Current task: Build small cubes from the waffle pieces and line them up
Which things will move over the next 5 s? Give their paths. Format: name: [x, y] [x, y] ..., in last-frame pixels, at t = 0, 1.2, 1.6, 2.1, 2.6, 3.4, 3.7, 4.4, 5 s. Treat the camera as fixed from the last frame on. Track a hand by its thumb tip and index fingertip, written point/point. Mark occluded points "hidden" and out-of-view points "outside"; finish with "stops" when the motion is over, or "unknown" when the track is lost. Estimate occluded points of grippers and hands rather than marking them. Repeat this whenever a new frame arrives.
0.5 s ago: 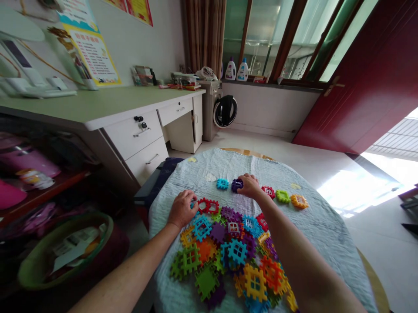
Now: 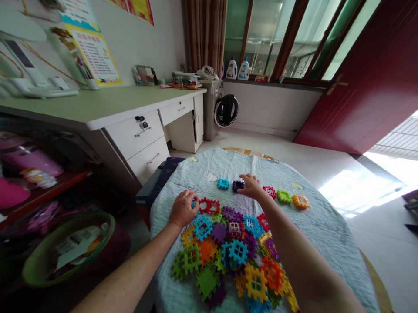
purple triangular waffle piece: hidden [292, 246] [290, 244] [286, 227] stops
left hand: [196, 203]/[197, 202] [197, 202]/[197, 201] [197, 202]/[197, 201] [197, 202]/[197, 201] [197, 199]/[196, 200] [220, 208]/[222, 205] [227, 220]/[230, 215] [231, 221]/[235, 204] [220, 243]/[234, 226]
right hand: [239, 190]/[239, 178] [300, 243]/[293, 236] [296, 246]/[290, 238] [285, 237]/[281, 230] [243, 243]/[236, 234] [257, 233]/[254, 232] [257, 231]/[253, 226] [273, 229]/[270, 221] [278, 229]/[275, 221]

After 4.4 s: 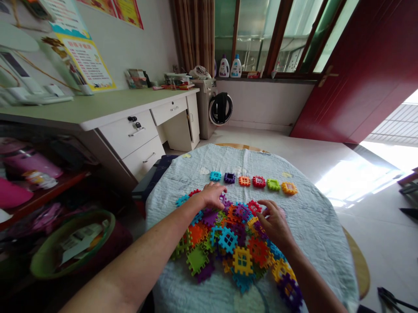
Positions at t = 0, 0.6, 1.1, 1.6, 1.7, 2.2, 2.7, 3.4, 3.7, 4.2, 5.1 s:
magenta-purple square waffle piece: [210, 218] [214, 219] [213, 218] [207, 194] [202, 181] [205, 173] [204, 173] [204, 172] stops
left hand: [221, 208]/[225, 194] [210, 227]/[223, 212] [207, 230]/[216, 214] [206, 203]/[208, 191] [202, 192]/[204, 181] [202, 179]/[204, 173] [201, 180]/[203, 175] [198, 178]/[202, 175] [198, 178]/[201, 175] [198, 180]/[205, 165] [181, 193]/[181, 193]
right hand: [258, 211]/[256, 205] [263, 211]/[261, 205] [267, 210]/[266, 204] [277, 207]/[277, 202] [283, 206]/[284, 201] [285, 207]/[287, 203] [286, 207]/[287, 203] [286, 208]/[287, 203] [286, 208]/[287, 204] [286, 210]/[286, 206] [302, 218]/[300, 211]

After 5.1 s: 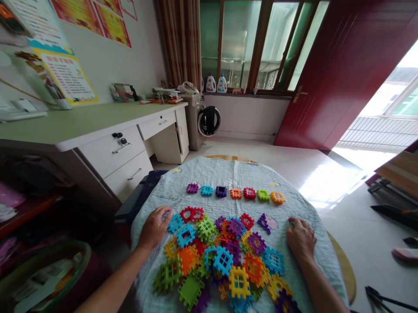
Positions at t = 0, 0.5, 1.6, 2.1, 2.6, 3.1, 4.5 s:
light blue square waffle piece: [186, 235] [186, 235] [186, 235] [186, 235] [186, 233] [189, 229] [185, 221]
left hand: [171, 212]/[171, 212] [170, 213]/[171, 214] [169, 217]/[171, 216] [180, 226]/[179, 224] [185, 240]/[182, 232] [188, 238]/[186, 230] [187, 229]/[187, 218]

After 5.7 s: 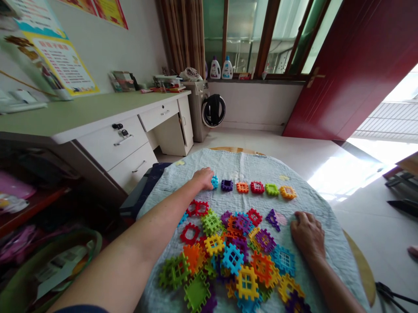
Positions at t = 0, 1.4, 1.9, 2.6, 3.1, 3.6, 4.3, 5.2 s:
left hand: [209, 188]/[211, 181] [210, 191]/[213, 182] [199, 243]/[202, 208] [208, 281]/[206, 235] [191, 216]/[191, 204] [210, 211]/[214, 208] [180, 201]/[181, 199] [180, 203]/[181, 201]
right hand: [297, 220]/[295, 214] [297, 221]/[295, 214] [297, 221]/[295, 214] [296, 220]/[295, 214] [296, 220]/[295, 214] [297, 220]/[295, 214] [295, 221]/[293, 213] [270, 216]/[262, 207]

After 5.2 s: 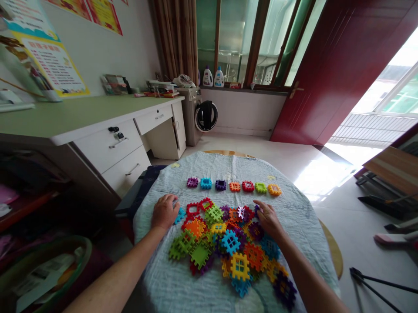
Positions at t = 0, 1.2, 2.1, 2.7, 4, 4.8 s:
red square waffle piece: [193, 210] [193, 210] [190, 210] [192, 209] [189, 206] [203, 197]
right hand: [259, 210]/[253, 203] [210, 206]/[207, 208] [192, 216]/[190, 209] [193, 216]/[194, 208] [190, 212]/[192, 206] [203, 204]/[203, 196]

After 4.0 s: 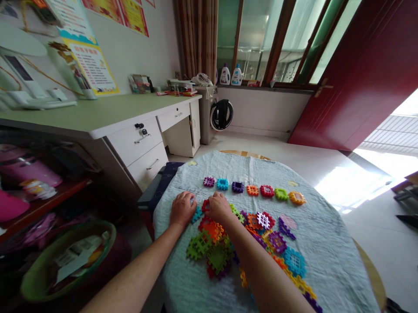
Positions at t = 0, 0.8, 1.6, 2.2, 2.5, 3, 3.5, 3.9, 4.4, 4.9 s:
red square waffle piece: [207, 206] [221, 198] [268, 187] stops
purple window waffle piece: [263, 220] [263, 220] [263, 220] [263, 220] [263, 220] [263, 220] [263, 220] [273, 219] [289, 227] [287, 227]
right hand: [207, 212]/[209, 206] [221, 205]/[221, 197] [270, 194]/[265, 185] [283, 204]/[280, 193] [301, 235]/[300, 227] [303, 237]/[300, 231] [277, 229]/[272, 214] [271, 225]/[269, 212] [289, 233]/[286, 220] [284, 231]/[285, 219]

